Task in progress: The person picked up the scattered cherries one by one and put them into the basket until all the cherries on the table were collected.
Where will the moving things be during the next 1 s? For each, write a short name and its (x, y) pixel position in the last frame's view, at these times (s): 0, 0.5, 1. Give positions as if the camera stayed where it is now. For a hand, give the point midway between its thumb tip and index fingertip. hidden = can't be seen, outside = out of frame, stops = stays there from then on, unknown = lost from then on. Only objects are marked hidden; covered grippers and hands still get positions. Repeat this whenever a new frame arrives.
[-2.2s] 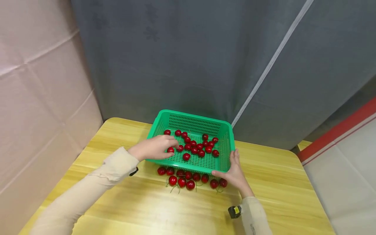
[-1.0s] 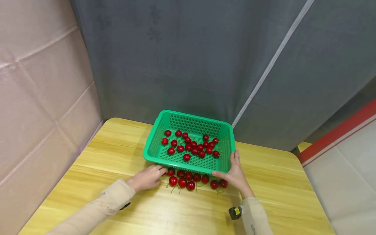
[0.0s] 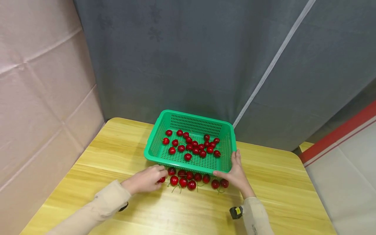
red cherry: (162, 180) (169, 164) (173, 131)
left hand: (163, 182) (171, 167) (175, 134)

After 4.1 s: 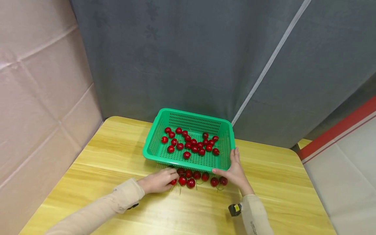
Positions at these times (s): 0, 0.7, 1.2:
red cherry: (173, 181) (181, 163) (183, 135)
left hand: (175, 184) (183, 166) (185, 139)

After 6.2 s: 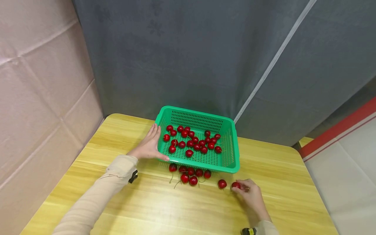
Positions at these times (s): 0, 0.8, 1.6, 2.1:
red cherry: (236, 186) (248, 177) (222, 129) (209, 126)
right hand: (235, 187) (248, 178) (221, 129) (207, 128)

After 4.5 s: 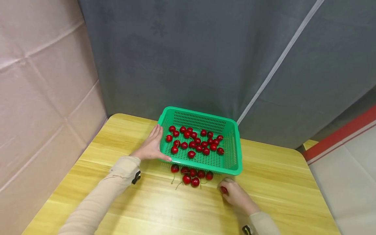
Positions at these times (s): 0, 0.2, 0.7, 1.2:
red cherry: (224, 190) (223, 189) (220, 156) (208, 134)
right hand: (221, 193) (219, 192) (215, 161) (205, 138)

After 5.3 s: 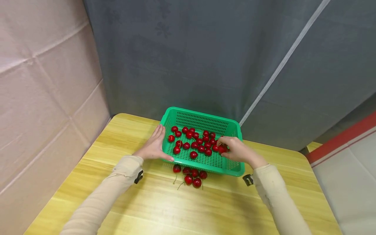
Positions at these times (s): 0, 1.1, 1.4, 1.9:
red cherry: (223, 149) (221, 131) hidden hidden
right hand: (219, 152) (220, 133) (219, 132) (212, 135)

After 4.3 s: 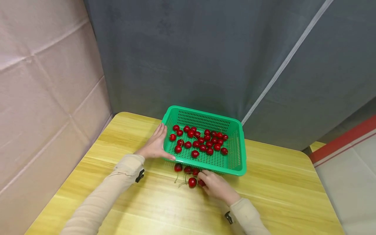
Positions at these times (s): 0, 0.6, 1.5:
red cherry: (201, 183) (204, 180) (216, 130)
right hand: (201, 186) (203, 184) (212, 135)

